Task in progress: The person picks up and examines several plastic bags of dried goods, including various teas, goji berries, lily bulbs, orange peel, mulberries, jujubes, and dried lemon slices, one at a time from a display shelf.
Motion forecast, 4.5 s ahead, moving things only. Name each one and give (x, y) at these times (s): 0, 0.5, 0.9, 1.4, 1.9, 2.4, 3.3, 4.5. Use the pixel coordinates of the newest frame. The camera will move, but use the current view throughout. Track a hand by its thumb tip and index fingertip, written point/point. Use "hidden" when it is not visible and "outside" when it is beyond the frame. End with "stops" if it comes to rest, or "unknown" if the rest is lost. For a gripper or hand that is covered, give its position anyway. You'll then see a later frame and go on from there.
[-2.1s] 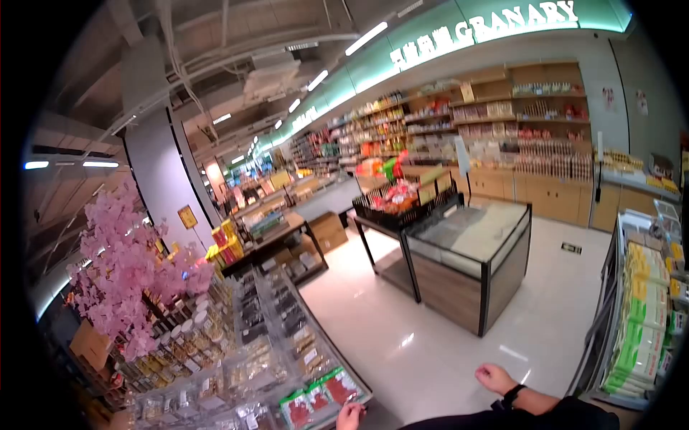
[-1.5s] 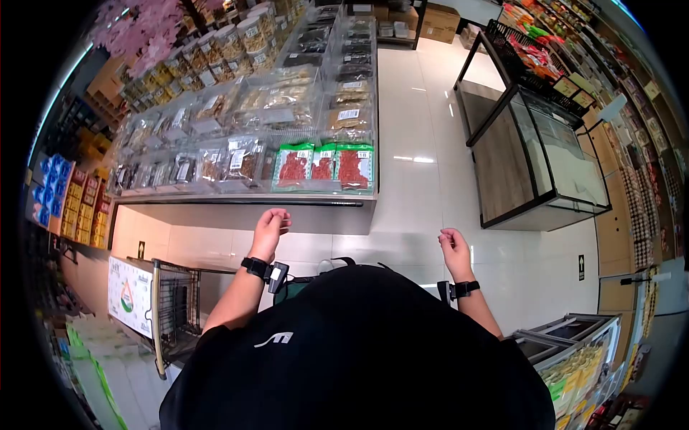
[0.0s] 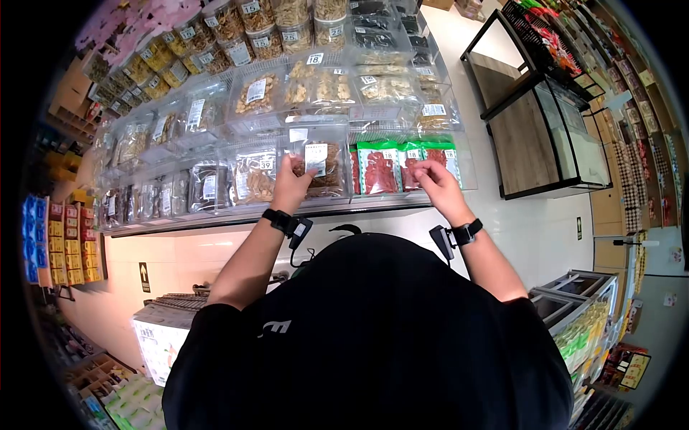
clear bag of brown barley tea: (317, 161) (396, 123) (453, 157) (470, 201) (419, 149) (365, 114) (311, 162) (316, 164)
left hand: (315, 168)/(303, 158) (387, 148)/(353, 114) (430, 173)/(413, 139) (442, 216)/(445, 143) (372, 161)/(379, 122) (342, 158)/(333, 136) (295, 186)/(294, 184) (351, 163)/(355, 162)
right hand: (419, 170)/(416, 164) (415, 152)/(407, 117) (472, 183)/(454, 148) (493, 195)/(459, 174) (463, 154)/(438, 154) (402, 119)/(388, 128) (326, 167)/(330, 168) (383, 165)/(384, 163)

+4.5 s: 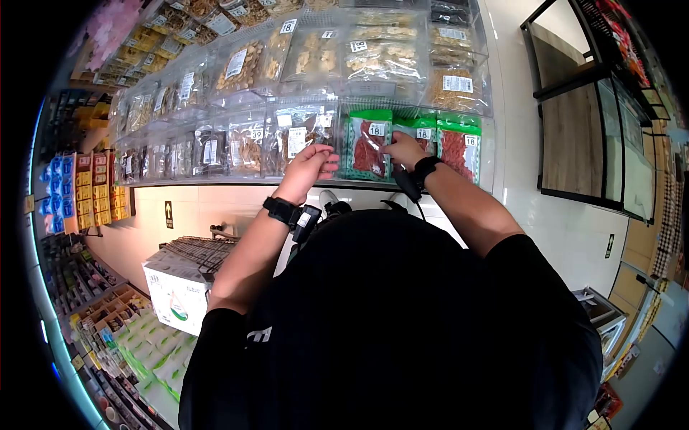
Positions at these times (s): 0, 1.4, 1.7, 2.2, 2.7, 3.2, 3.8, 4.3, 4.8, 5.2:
green-edged bag of goji berries: (369, 144) (358, 84) (371, 89) (401, 129) (365, 144) (367, 149) stops
green-edged bag of goji berries: (418, 138) (418, 138) (418, 138) (418, 138) (418, 138) (418, 138) (407, 148) (450, 140) (486, 113) (485, 106)
left hand: (325, 150)/(333, 146) (370, 111)/(372, 74) (382, 129)/(383, 84) (361, 143)/(362, 120) (303, 176)/(309, 165) (291, 184)/(299, 177) (348, 185)/(354, 179) (431, 154)/(416, 129) (475, 131)/(475, 110) (472, 119)/(465, 91)
right hand: (380, 145)/(384, 141) (430, 133)/(425, 98) (410, 140)/(402, 85) (414, 133)/(407, 116) (375, 142)/(379, 140) (426, 145)/(427, 150) (411, 137)/(411, 140) (477, 132)/(464, 129) (529, 104)/(511, 92) (518, 141)/(500, 110)

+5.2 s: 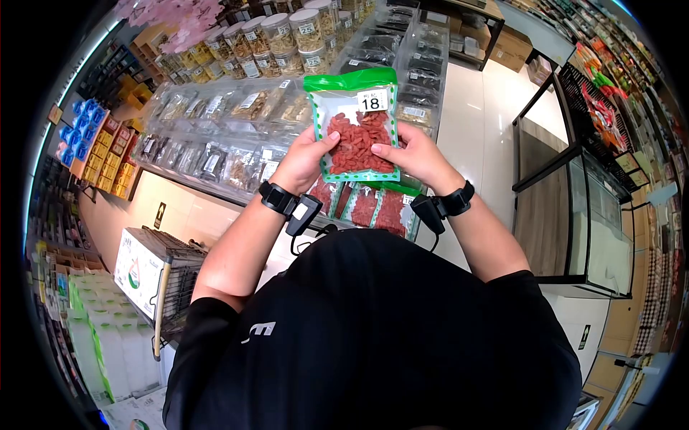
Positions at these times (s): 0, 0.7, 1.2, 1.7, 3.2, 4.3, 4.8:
green-edged bag of goji berries: (355, 127) (349, 167) (364, 198) (354, 200) stops
left hand: (337, 130)/(344, 118) (340, 167)/(344, 151) (301, 189)/(304, 187) (282, 209)/(289, 207) (411, 159)/(414, 161) (387, 148)/(388, 153) (408, 139)/(394, 145)
right hand: (374, 147)/(370, 131) (383, 163)/(375, 152) (371, 203)/(372, 199) (372, 204)/(371, 204) (534, 142)/(529, 139) (383, 131)/(388, 139) (398, 124)/(402, 129)

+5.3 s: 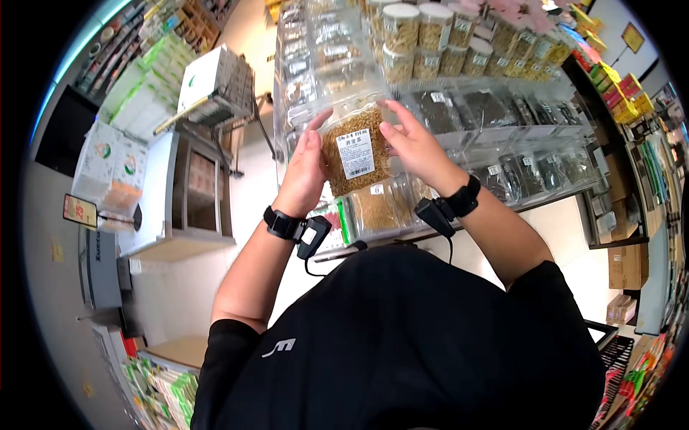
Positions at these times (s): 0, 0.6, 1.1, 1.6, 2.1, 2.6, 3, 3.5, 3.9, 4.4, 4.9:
clear bag of golden buckwheat tea: (354, 148) (384, 119) (346, 157) (376, 142) (385, 210) (379, 199) (391, 211) stops
clear bag of dried lily bulbs: (433, 191) (433, 191) (433, 191) (433, 191) (433, 191) (433, 191) (435, 190) (435, 190) (448, 173) (467, 69) (458, 76)
left hand: (317, 129)/(332, 117) (349, 118)/(314, 102) (331, 172)/(307, 109) (360, 176)/(342, 141) (371, 224)/(372, 217) (369, 211)/(365, 205) (382, 215)/(379, 215) (394, 199)/(392, 198) (421, 174)/(422, 178) (451, 104)/(426, 71) (431, 91)/(427, 70)
right hand: (384, 124)/(380, 105) (399, 122)/(392, 107) (374, 181)/(357, 144) (397, 149)/(386, 134) (399, 213)/(406, 218) (434, 181)/(438, 176) (432, 193)/(449, 184) (449, 184)/(453, 189) (472, 162)/(469, 171) (502, 83)/(494, 56) (504, 86)/(493, 55)

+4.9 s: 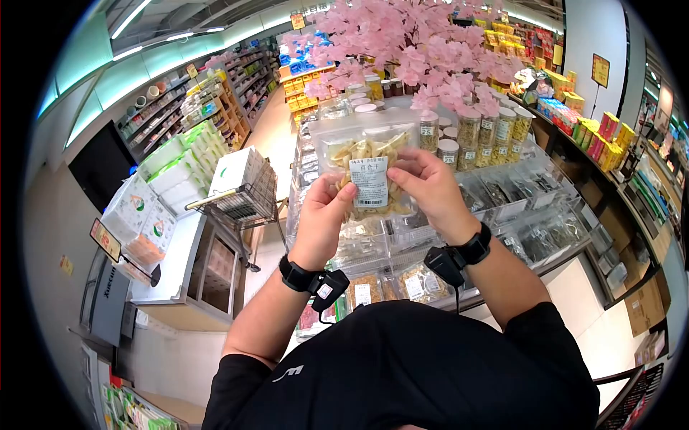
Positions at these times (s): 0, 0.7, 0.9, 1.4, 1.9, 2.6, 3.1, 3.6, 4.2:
clear bag of dried lily bulbs: (368, 172) (376, 182) (388, 200) (423, 280) (415, 281) (424, 279) stops
clear bag of black tea leaves: (471, 263) (471, 263) (471, 263) (471, 263) (471, 263) (471, 263) (471, 263) (483, 263) (537, 169)
left hand: (350, 184)/(352, 172) (345, 185)/(357, 184) (364, 205)/(372, 204) (362, 252)/(369, 252) (354, 257)/(361, 258) (409, 252)/(414, 254) (422, 258)/(427, 259) (428, 290)/(434, 288) (523, 194)/(507, 169)
right hand: (393, 170)/(392, 152) (397, 178)/(395, 177) (409, 193)/(405, 193) (435, 270)/(435, 274) (424, 270)/(429, 266) (477, 259)/(488, 251) (474, 262)/(477, 268) (497, 259)/(490, 262) (547, 179)/(530, 170)

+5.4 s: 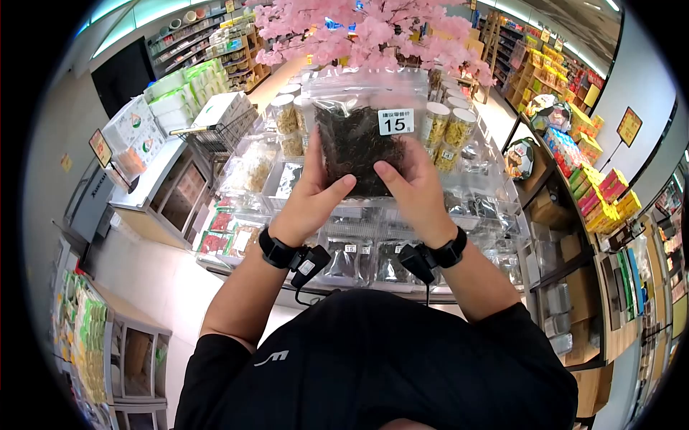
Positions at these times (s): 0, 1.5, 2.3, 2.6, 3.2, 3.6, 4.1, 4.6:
clear bag of black tea leaves: (363, 138) (345, 256) (342, 251) stops
clear bag of green tea leaves: (392, 261) (392, 261) (392, 261) (395, 260) (373, 247) (439, 232) (513, 229) (511, 219)
left hand: (344, 167)/(319, 122) (333, 269)/(328, 258) (337, 269)/(341, 267) (334, 272)/(341, 272) (355, 270)/(367, 258) (413, 250)/(427, 239) (491, 236)/(498, 234) (494, 224)/(481, 190)
right hand: (380, 161)/(386, 133) (352, 265)/(356, 267) (392, 258)/(400, 261) (397, 255)/(399, 260) (387, 268)/(384, 259) (447, 264)/(458, 233) (527, 243)/(512, 241) (525, 235)/(512, 225)

